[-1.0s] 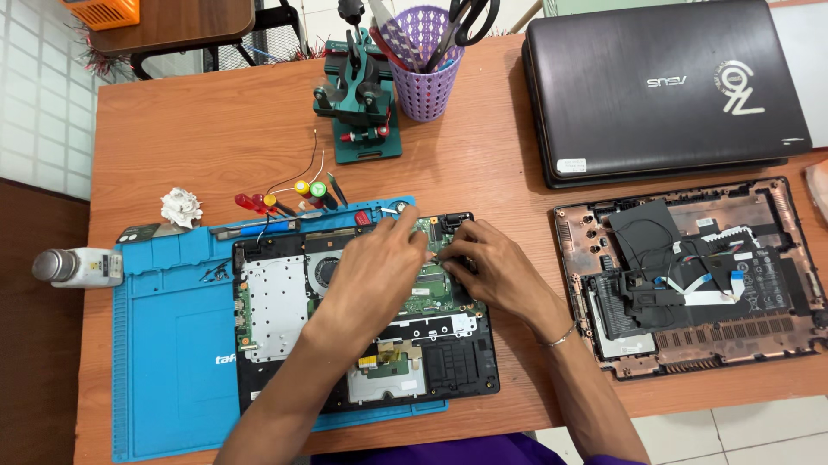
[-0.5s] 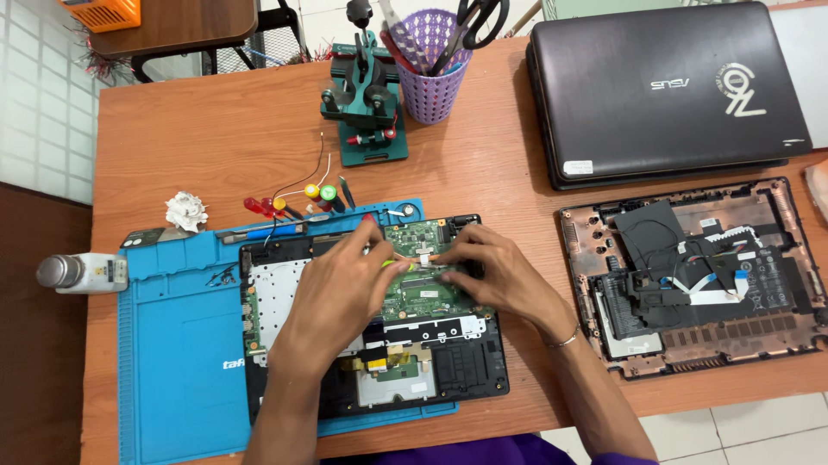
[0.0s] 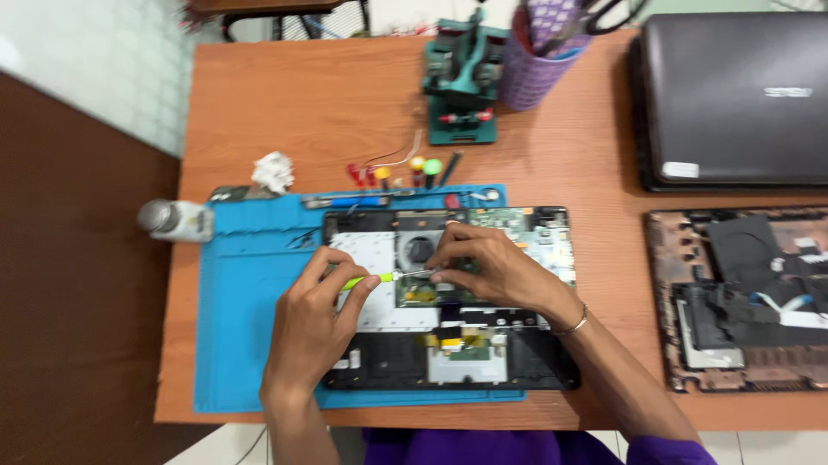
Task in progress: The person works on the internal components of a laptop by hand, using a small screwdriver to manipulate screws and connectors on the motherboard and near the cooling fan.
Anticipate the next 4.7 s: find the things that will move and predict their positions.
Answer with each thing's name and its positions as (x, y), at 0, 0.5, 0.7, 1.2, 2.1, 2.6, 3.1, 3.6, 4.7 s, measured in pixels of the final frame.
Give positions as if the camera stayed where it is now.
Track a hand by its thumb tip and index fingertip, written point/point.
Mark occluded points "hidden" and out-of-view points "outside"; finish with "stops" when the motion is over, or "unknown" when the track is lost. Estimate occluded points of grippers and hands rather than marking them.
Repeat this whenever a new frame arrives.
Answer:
small lime-green screwdriver: (375, 279) (257, 310) (217, 327) (210, 332) (343, 290) (452, 253) (486, 214) (481, 208) hidden
left hand: (375, 283)/(367, 283) (248, 313)/(250, 314) (207, 335)/(215, 334) (200, 338)/(212, 338) (342, 298)/(336, 292) (453, 260)/(443, 253) (494, 224)/(484, 220) (501, 220)/(494, 216) (533, 226)/(534, 214)
right hand: (434, 284)/(432, 269) (330, 277)/(325, 267) (285, 262)/(279, 254) (247, 255)/(231, 252) (453, 266)/(453, 251) (523, 259)/(524, 244) (525, 256)/(529, 241) (522, 260)/(525, 243) (530, 259)/(531, 238)

